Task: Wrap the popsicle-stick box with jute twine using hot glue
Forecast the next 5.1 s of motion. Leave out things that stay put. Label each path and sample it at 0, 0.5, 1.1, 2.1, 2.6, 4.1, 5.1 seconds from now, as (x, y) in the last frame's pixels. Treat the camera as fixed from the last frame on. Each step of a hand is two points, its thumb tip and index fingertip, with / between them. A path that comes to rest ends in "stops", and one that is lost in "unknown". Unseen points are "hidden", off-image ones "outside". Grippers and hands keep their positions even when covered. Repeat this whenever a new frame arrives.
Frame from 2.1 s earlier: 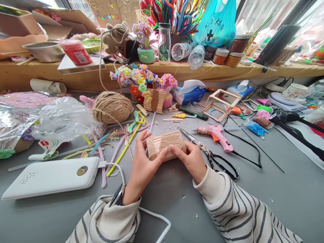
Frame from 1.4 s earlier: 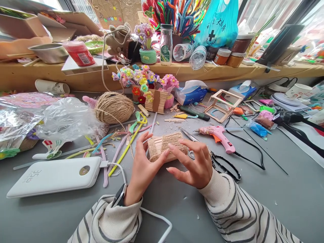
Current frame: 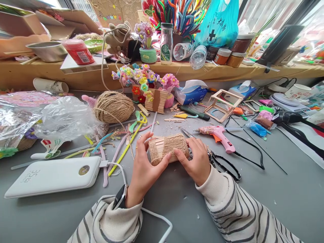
left hand: (169, 153)/(152, 134) (168, 152)/(151, 134) (168, 151)/(153, 134) (164, 150)/(153, 135) stops
right hand: (175, 149)/(181, 146) (181, 147)/(180, 147) (182, 147)/(179, 150) (199, 135)/(202, 150) (195, 137)/(194, 146) (183, 144)/(183, 153) (184, 143)/(183, 154)

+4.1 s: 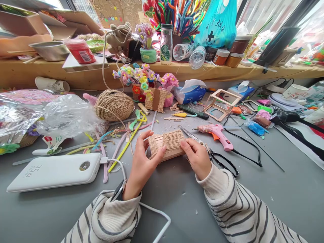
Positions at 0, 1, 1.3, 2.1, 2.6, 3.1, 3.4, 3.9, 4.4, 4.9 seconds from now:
small silver scissors: (192, 148) (192, 148) (192, 148) (193, 148) (197, 136) (198, 141) (178, 162) (168, 169) (167, 168) (165, 168)
loose strand of jute twine: (130, 143) (130, 143) (130, 143) (147, 160) (155, 154) (156, 150) stops
left hand: (164, 147)/(152, 133) (164, 147)/(152, 133) (163, 146)/(152, 133) (158, 154)/(152, 142) (156, 154)/(156, 152) (153, 152)/(155, 152) stops
right hand: (181, 141)/(182, 151) (183, 141)/(182, 151) (192, 134)/(185, 146) (194, 152)/(194, 147) (195, 142)/(201, 143) (190, 152)/(192, 151) (180, 168)/(176, 187) (176, 172)/(167, 196) (174, 174)/(166, 197) (168, 174)/(160, 194)

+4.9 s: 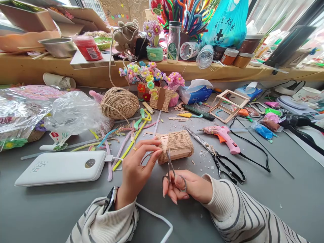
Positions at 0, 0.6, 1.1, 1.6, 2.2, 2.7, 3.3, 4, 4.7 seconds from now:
small silver scissors: (171, 169) (169, 169) (169, 167) (170, 168) (168, 168) (169, 167) (168, 168) (182, 168) (205, 142)
loose strand of jute twine: (161, 150) (162, 150) (162, 150) (161, 150) (161, 150) (161, 150) (160, 150) (156, 156) (137, 148)
left hand: (157, 152)/(159, 152) (158, 152)/(159, 153) (158, 151)/(159, 153) (158, 152)/(158, 153) (158, 151)/(159, 153) (158, 152)/(158, 154) (157, 153)/(158, 155) (153, 157)/(156, 157) (164, 161)/(169, 161)
right hand: (175, 175)/(165, 196) (166, 181)/(166, 191) (168, 173)/(168, 188) (165, 174)/(168, 189) (164, 176)/(169, 190) (170, 173)/(168, 190) (167, 175)/(169, 191) (180, 185)/(183, 194) (195, 145)/(203, 148)

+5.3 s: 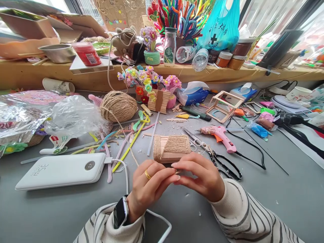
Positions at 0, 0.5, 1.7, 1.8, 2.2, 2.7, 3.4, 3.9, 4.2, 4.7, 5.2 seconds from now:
loose strand of jute twine: (136, 160) (137, 159) (171, 153) (171, 153) (170, 152) (169, 151) (174, 151) (175, 151) (175, 152) (175, 150) (119, 126)
left hand: (174, 176)/(173, 173) (174, 175)/(173, 173) (157, 153)/(157, 153) (157, 153)/(157, 153) (157, 152)/(156, 153) (155, 152)/(154, 152) (161, 159)/(169, 155) (164, 164)/(172, 153) (164, 163)/(172, 152) (164, 164)/(172, 153) (161, 158)/(162, 141)
right hand: (178, 179)/(175, 167) (180, 176)/(177, 175) (189, 153)/(192, 163) (188, 153)/(192, 163) (187, 151)/(194, 161) (185, 149)/(189, 154) (184, 148)/(189, 157) (188, 145)/(189, 155) (182, 153)/(187, 155) (182, 149)/(184, 155) (183, 149)/(188, 157)

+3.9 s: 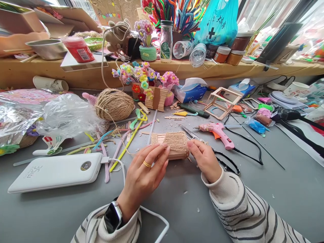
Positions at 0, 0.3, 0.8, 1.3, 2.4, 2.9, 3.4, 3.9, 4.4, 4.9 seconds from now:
pink hot glue gun: (216, 130) (216, 130) (216, 130) (216, 130) (216, 130) (216, 130) (216, 129) (217, 125) (216, 122) (216, 122)
loose strand of jute twine: (172, 149) (172, 150) (172, 148) (114, 126) stops
left hand: (161, 162)/(170, 151) (161, 161)/(170, 150) (161, 162)/(170, 151) (158, 156)/(159, 139) (168, 151)/(156, 131) (162, 150)/(164, 141) (161, 150)/(160, 148) (161, 152)/(159, 150) (140, 140)/(138, 135) (164, 155)/(151, 127)
right hand: (186, 143)/(187, 153) (180, 151)/(185, 152) (180, 147)/(182, 152) (181, 147)/(186, 155) (181, 146)/(185, 153) (199, 133)/(196, 139) (210, 134)/(221, 131) (214, 131)/(222, 129) (214, 129)/(222, 128) (211, 129)/(220, 128)

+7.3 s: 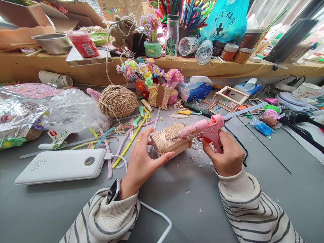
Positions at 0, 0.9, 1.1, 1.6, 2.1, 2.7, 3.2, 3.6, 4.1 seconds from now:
pink hot glue gun: (207, 130) (210, 128) (211, 128) (213, 127) (215, 127) (217, 125) (219, 125) (222, 125) (225, 125)
right hand: (205, 137)/(210, 133) (208, 136)/(214, 132) (209, 135)/(215, 132) (212, 135)/(218, 128) (215, 134)/(219, 127) (216, 133)/(221, 126) (219, 133)/(223, 125) (222, 134)/(227, 125) (225, 135)/(231, 124)

